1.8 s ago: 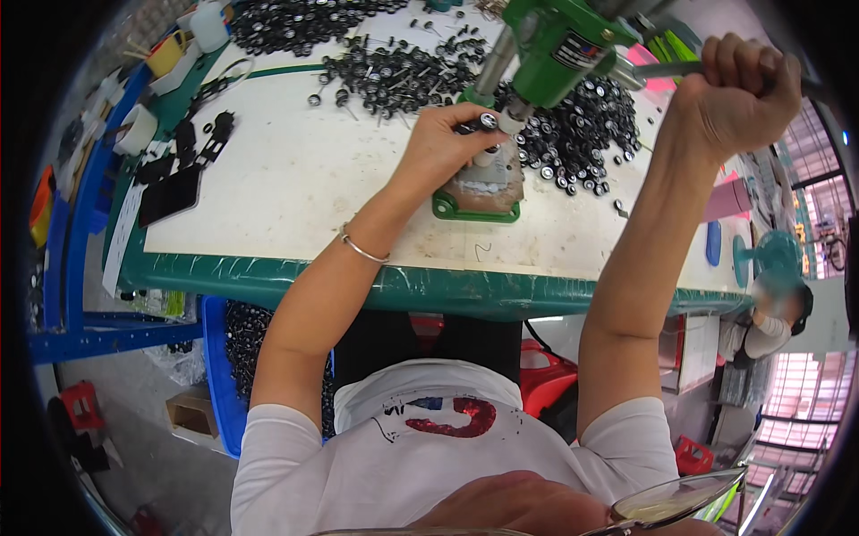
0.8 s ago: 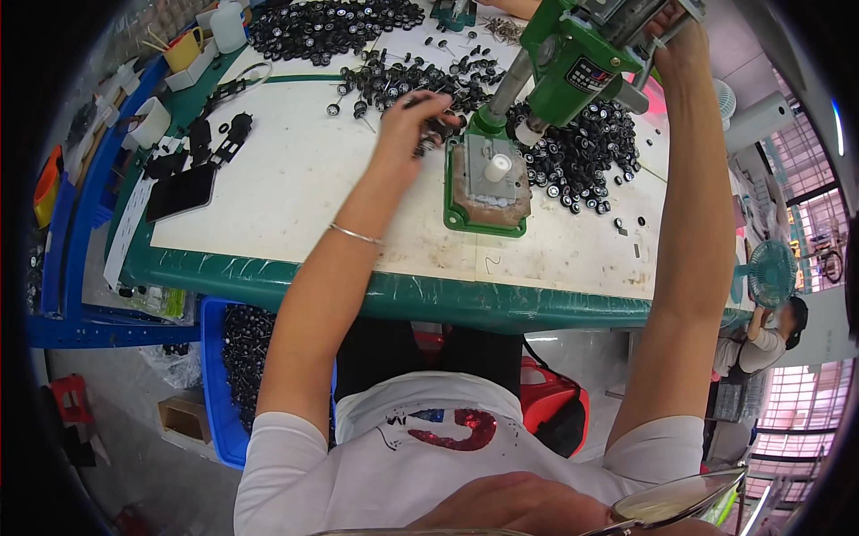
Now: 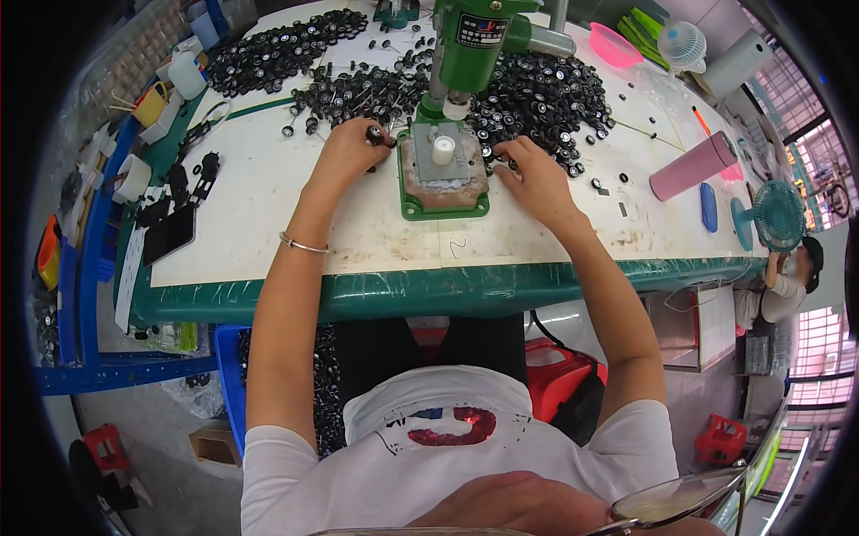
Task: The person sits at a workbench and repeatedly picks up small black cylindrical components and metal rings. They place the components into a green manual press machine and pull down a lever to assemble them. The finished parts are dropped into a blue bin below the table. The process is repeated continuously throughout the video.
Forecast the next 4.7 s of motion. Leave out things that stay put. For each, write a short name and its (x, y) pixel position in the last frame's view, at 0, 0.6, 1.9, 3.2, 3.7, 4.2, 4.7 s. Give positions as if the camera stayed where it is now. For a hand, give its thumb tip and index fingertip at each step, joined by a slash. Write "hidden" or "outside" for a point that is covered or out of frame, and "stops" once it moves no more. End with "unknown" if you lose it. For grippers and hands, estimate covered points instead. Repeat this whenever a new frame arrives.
handful of black wheel axles: (376, 135) (343, 128) (388, 153) (425, 122) (408, 130) (412, 126) (404, 130)
small black wheel: (499, 159) (496, 158) (446, 143) stops
left hand: (387, 149)/(383, 142) (376, 127)/(376, 122) (437, 159)/(435, 145) (461, 132)/(457, 129) (454, 136)/(452, 130) (456, 133)/(457, 127) (451, 139)/(448, 132)
right hand: (500, 168)/(501, 152) (495, 163)/(494, 152) (457, 158)/(457, 144) (579, 0)/outside unknown

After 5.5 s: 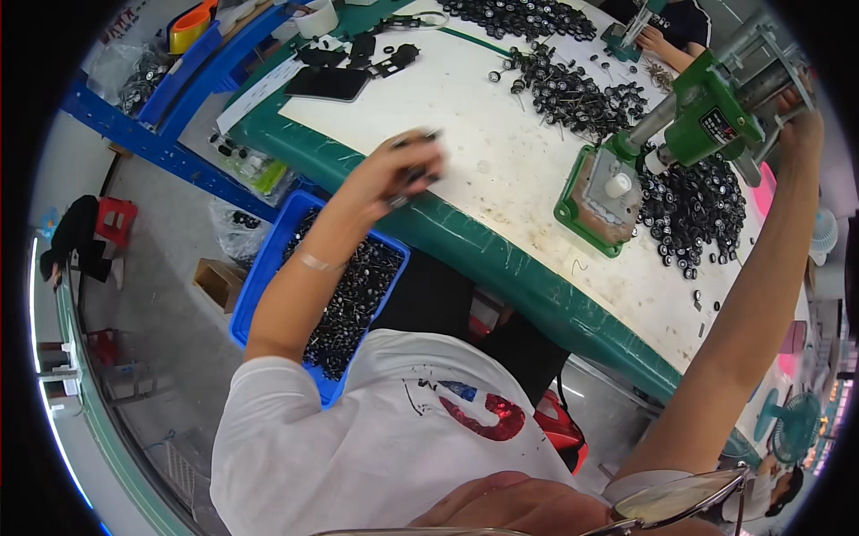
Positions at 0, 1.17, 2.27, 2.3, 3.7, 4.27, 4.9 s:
pile of black wheels with axles: (577, 96) (577, 96) (577, 96) (577, 96) (574, 125) (570, 130) (570, 123)
left hand: (434, 143)/(430, 153) (540, 257)/(551, 256) (519, 60)/(515, 46) (519, 56)/(516, 44) (537, 124)/(541, 90) (535, 116)/(528, 95) (487, 202)/(495, 180)

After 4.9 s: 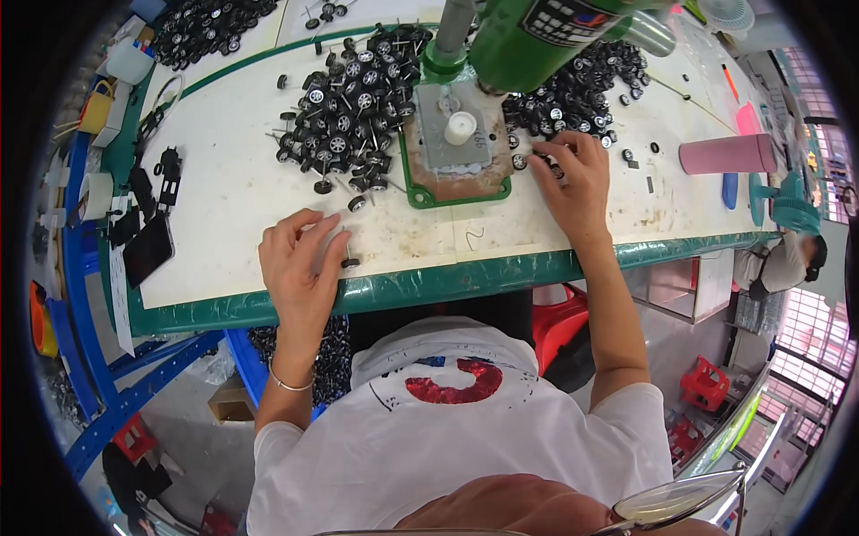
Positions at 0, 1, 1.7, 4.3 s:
black wheel with axle: (349, 261) (379, 233) (415, 138) (406, 91)
small black wheel: (552, 161) (538, 148) (452, 118) hidden
left hand: (344, 242)/(333, 218) (369, 225)/(363, 224) (411, 142)/(413, 127) (423, 96)/(420, 77)
right hand: (536, 160)/(541, 148) (546, 158)/(544, 149) (458, 133)/(453, 106) unknown

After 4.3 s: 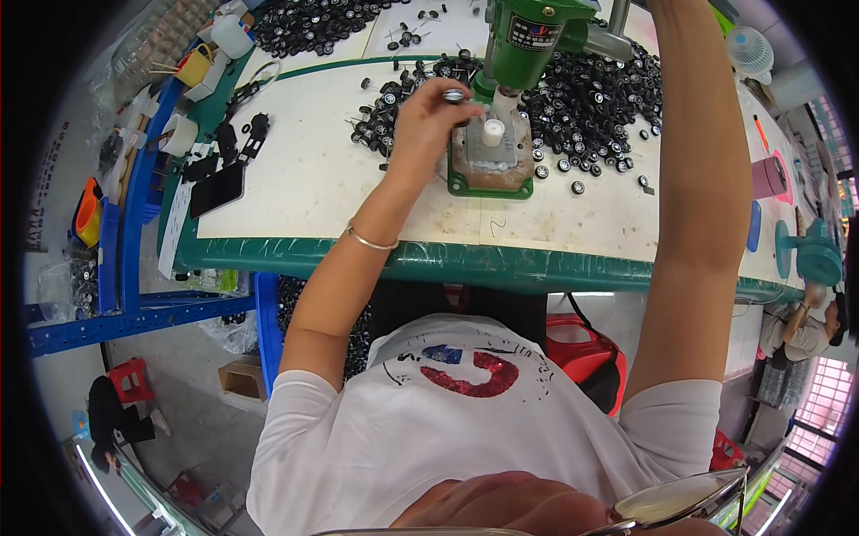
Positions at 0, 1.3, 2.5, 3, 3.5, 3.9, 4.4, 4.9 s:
metal press lever: (619, 16) (614, 10) (628, 17) (646, 17) (624, 12) stops
black wheel with axle: (454, 96) (420, 121) hidden hidden (457, 102) (384, 176) (374, 168) hidden
black wheel with axle: hidden (456, 112) (467, 115) (463, 119) (481, 94) (400, 174) (398, 152) hidden
black wheel with axle: hidden hidden hidden hidden hidden hidden (417, 174) (455, 117)
small black wheel: hidden hidden hidden hidden (543, 172) (543, 172) (543, 167) (493, 126)
left hand: (469, 108)/(468, 94) (458, 125)/(457, 115) (503, 119)/(502, 113) (498, 125)/(498, 116) (493, 107)/(493, 101) (409, 179)/(409, 164) (414, 162)/(416, 156) (459, 129)/(463, 118)

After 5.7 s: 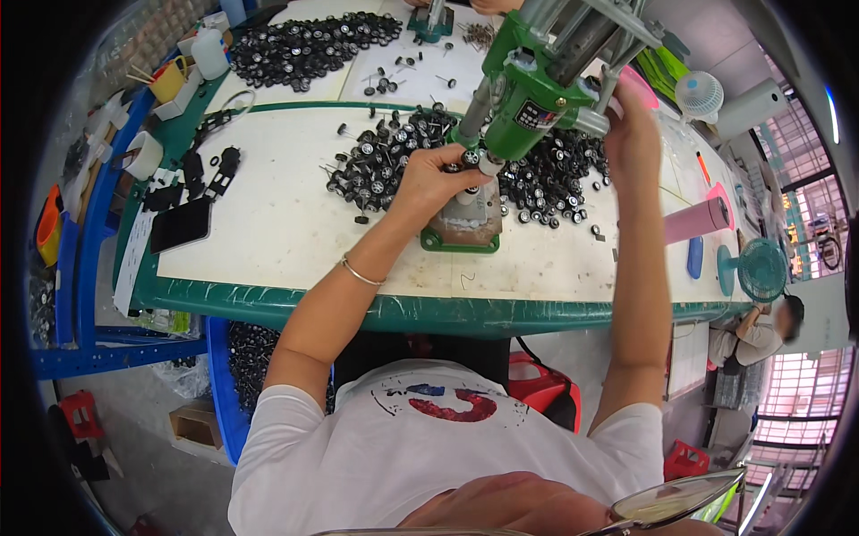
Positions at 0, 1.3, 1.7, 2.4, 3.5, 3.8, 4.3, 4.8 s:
metal press lever: (609, 84) (640, 123) (620, 81) stops
black wheel with axle: (471, 158) (479, 168) (476, 158) (448, 151) (383, 220) (381, 235) (387, 225) (376, 221)
small black wheel: hidden hidden hidden hidden (488, 180) (464, 176) (462, 172) (468, 183)
black wheel with axle: hidden hidden hidden hidden (404, 223) (403, 226) (402, 218) (392, 209)
left hand: (486, 180)/(482, 173) (494, 191)/(489, 171) (489, 177)/(486, 162) (479, 156)/(480, 156) (395, 228)/(392, 214) (403, 236)/(396, 216) (403, 233)/(391, 218) (411, 214)/(406, 209)
right hand: (624, 84)/(603, 72) (759, 120)/(739, 132) (670, 3)/(654, 1) (528, 222)/(528, 212) (492, 183)/(489, 174) (464, 173)/(462, 173) (463, 183)/(469, 171) (471, 192)/(472, 170)

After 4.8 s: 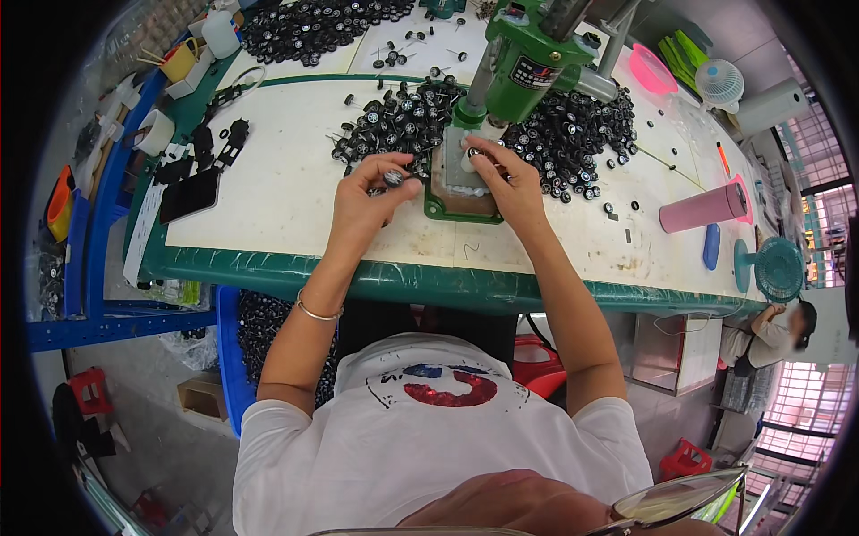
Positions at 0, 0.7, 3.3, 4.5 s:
metal press lever: (613, 47) (613, 47) (654, 76) (596, 59)
black wheel with axle: (377, 189) (421, 127) (420, 139) (276, 341)
black wheel with axle: (393, 177) (478, 144) (463, 142) hidden
left hand: (412, 182)/(408, 177) (477, 154)/(477, 138) (478, 155)/(476, 136) (282, 350)/(276, 335)
right hand: (475, 161)/(476, 140) (617, 96)/(605, 82) unknown

